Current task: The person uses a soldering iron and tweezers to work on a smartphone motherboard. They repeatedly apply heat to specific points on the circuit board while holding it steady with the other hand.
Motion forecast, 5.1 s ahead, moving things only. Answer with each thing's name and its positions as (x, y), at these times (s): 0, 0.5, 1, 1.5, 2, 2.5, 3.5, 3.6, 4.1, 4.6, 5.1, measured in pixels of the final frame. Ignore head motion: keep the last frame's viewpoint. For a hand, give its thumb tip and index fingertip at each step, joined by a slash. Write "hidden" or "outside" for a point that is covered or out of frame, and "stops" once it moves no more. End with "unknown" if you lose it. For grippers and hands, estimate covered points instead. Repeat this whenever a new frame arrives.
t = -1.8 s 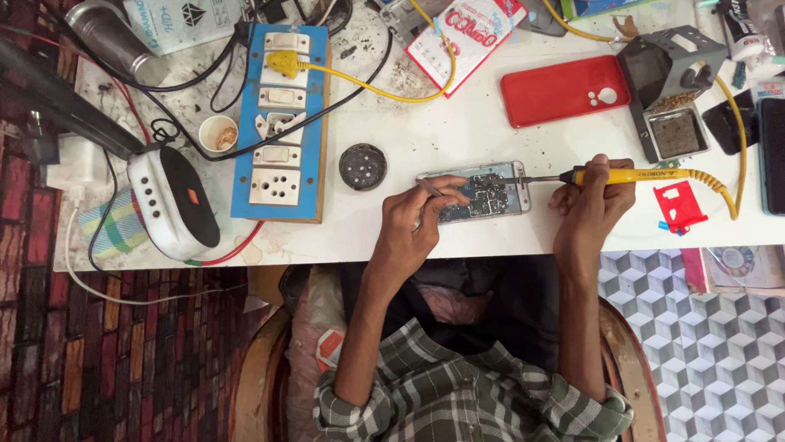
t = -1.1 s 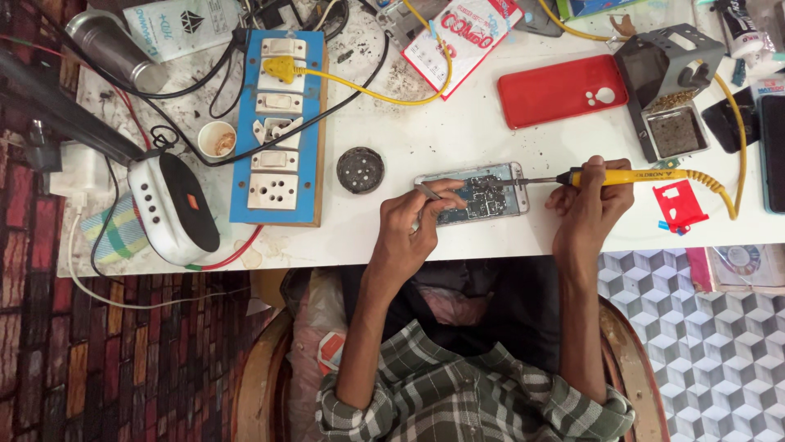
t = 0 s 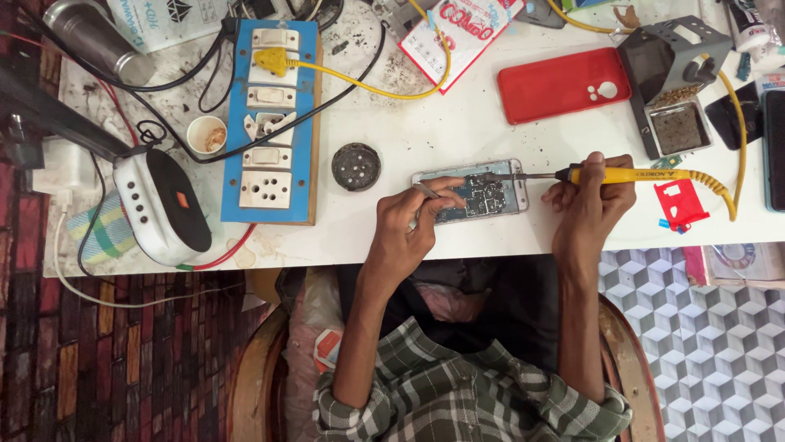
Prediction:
yellow soldering iron: (605, 176) (605, 176) (604, 176) (603, 177) (601, 177) (631, 183) (661, 187) (666, 187) (689, 203) (640, 195) (610, 184)
right hand: (601, 152)/(590, 174) (603, 155)/(592, 177) (602, 154)/(593, 176) (600, 155)/(593, 177) (597, 155)/(591, 177) (639, 175)/(626, 162) (661, 191)/(649, 168) (673, 194)/(642, 200) (698, 207)/(696, 182) (631, 178)/(624, 189) (597, 168)/(595, 176)

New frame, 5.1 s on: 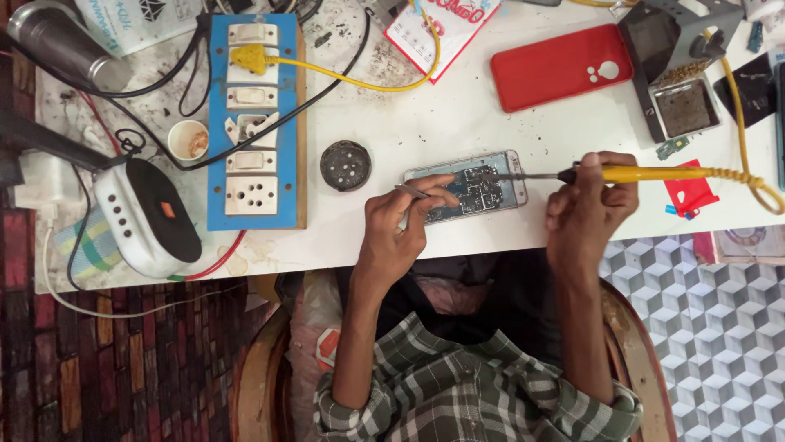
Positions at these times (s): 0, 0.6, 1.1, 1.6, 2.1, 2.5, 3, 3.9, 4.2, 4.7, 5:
yellow soldering iron: (610, 174) (608, 176) (602, 181) (600, 178) (600, 176) (597, 177) (598, 178) (600, 177) (594, 181) stops
left hand: (427, 195)/(431, 198) (428, 193)/(441, 184) (426, 192)/(440, 189) (429, 191)/(444, 187) (424, 195)/(438, 199) (429, 194)/(438, 199) (428, 194)/(434, 199) (418, 197)/(439, 186) (417, 195)/(439, 188) (422, 195)/(442, 184) (421, 195)/(444, 180)
right hand: (595, 158)/(594, 166) (599, 155)/(592, 167) (590, 161)/(585, 169) (585, 157)/(579, 167) (584, 159)/(577, 168) (579, 158)/(571, 167) (583, 158)/(576, 167) (585, 157)/(577, 170) (581, 158)/(575, 170) (578, 161)/(575, 171) (582, 161)/(580, 174)

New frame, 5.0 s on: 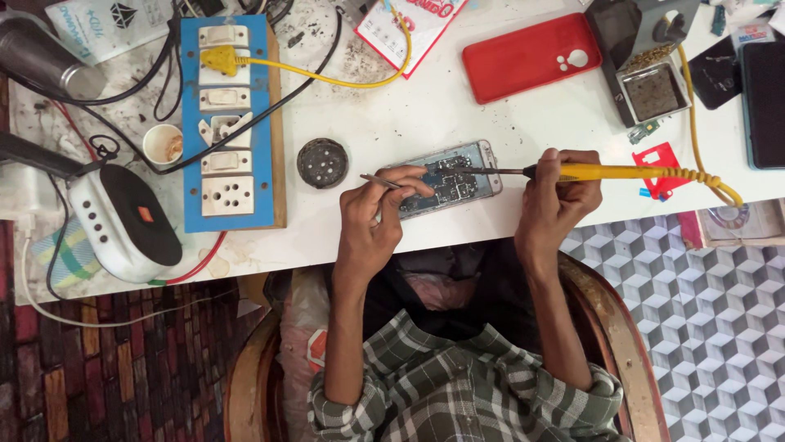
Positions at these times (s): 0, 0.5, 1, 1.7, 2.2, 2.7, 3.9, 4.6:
left hand: (397, 187)/(419, 172) (395, 192)/(414, 177) (394, 196)/(417, 178) (398, 192)/(419, 177) (399, 190)/(416, 188) (397, 193)/(418, 179) (398, 190)/(419, 182) (400, 190)/(415, 186)

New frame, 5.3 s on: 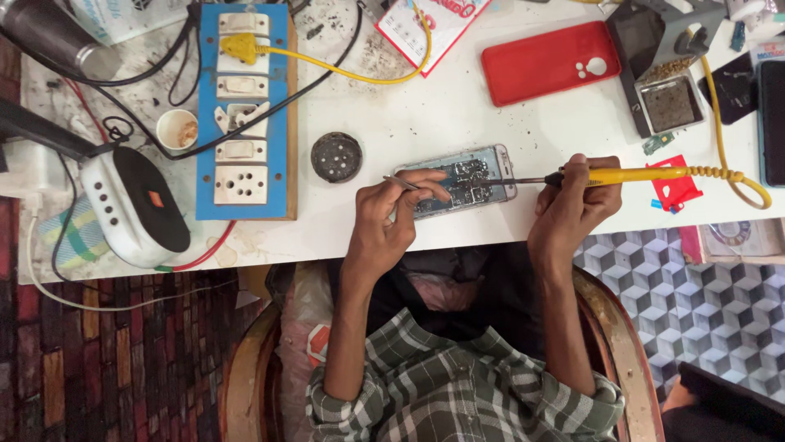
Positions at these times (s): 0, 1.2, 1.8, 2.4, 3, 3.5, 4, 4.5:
yellow soldering iron: (591, 177) (589, 171) (616, 165) (681, 157) (697, 168) (694, 175) (721, 188) (640, 173)
metal tweezers: (402, 183) (402, 180) (401, 179) (404, 179) (402, 175) (399, 174) (402, 170) (408, 166)
left hand: (414, 188)/(427, 192) (414, 184)/(435, 180) (419, 184)/(441, 176) (415, 187)/(438, 181) (416, 183)/(438, 177) (418, 180)/(434, 183) (425, 175)/(438, 178) (423, 173)/(442, 171)
right hand: (583, 155)/(576, 175) (579, 151)/(571, 168) (612, 150)/(598, 159) (688, 147)/(657, 149) (727, 162)/(688, 147) (690, 189)/(668, 157) (724, 171)/(724, 176) (634, 171)/(624, 156)

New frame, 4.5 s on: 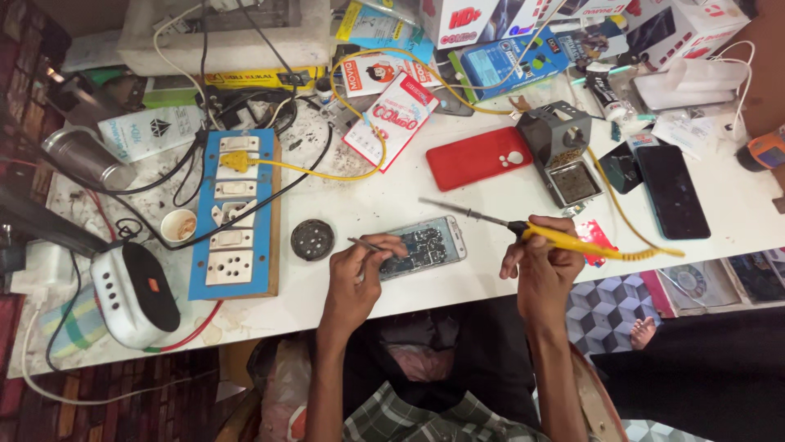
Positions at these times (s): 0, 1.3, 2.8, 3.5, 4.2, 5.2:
yellow soldering iron: (547, 235) (522, 241) (521, 250) (516, 253) (515, 258) (521, 258)
metal tweezers: (367, 246) (366, 228) (370, 231) (374, 233) (377, 233) (361, 232)
left hand: (380, 250)/(395, 247) (376, 236)/(392, 219) (377, 240)/(394, 224) (382, 239)/(396, 234) (383, 241)/(397, 236) (364, 223)/(377, 218)
right hand: (541, 233)/(534, 224) (512, 221)/(505, 239) (517, 230)/(508, 246) (514, 235)/(505, 248) (511, 237)/(504, 254) (519, 237)/(514, 251)

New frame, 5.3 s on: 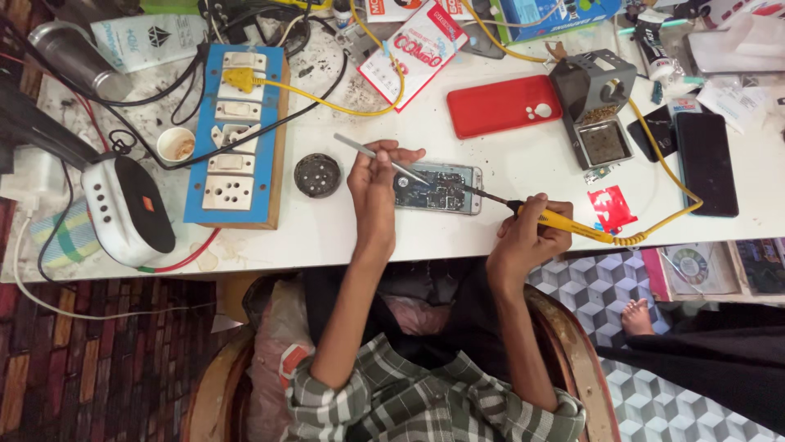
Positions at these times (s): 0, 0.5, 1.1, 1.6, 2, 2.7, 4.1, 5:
yellow soldering iron: (545, 216) (559, 207) (555, 209) (565, 208) (567, 193) (567, 193) stops
metal tweezers: (378, 157) (365, 155) (393, 156) (393, 162) (390, 166) (402, 172) (401, 180) (396, 178)
left hand: (383, 149)/(398, 148) (375, 148)/(387, 147) (408, 164)/(425, 164) (410, 169)/(425, 173) (409, 171)/(424, 175) (409, 178)/(426, 173) (410, 184)/(423, 187) (407, 182)/(421, 188)
right hand: (543, 195)/(533, 209) (557, 185)/(545, 199) (555, 186)/(544, 204) (564, 185)/(554, 201) (566, 174)/(557, 192) (564, 172)/(553, 189) (557, 179)/(547, 198) (557, 176)/(546, 195)

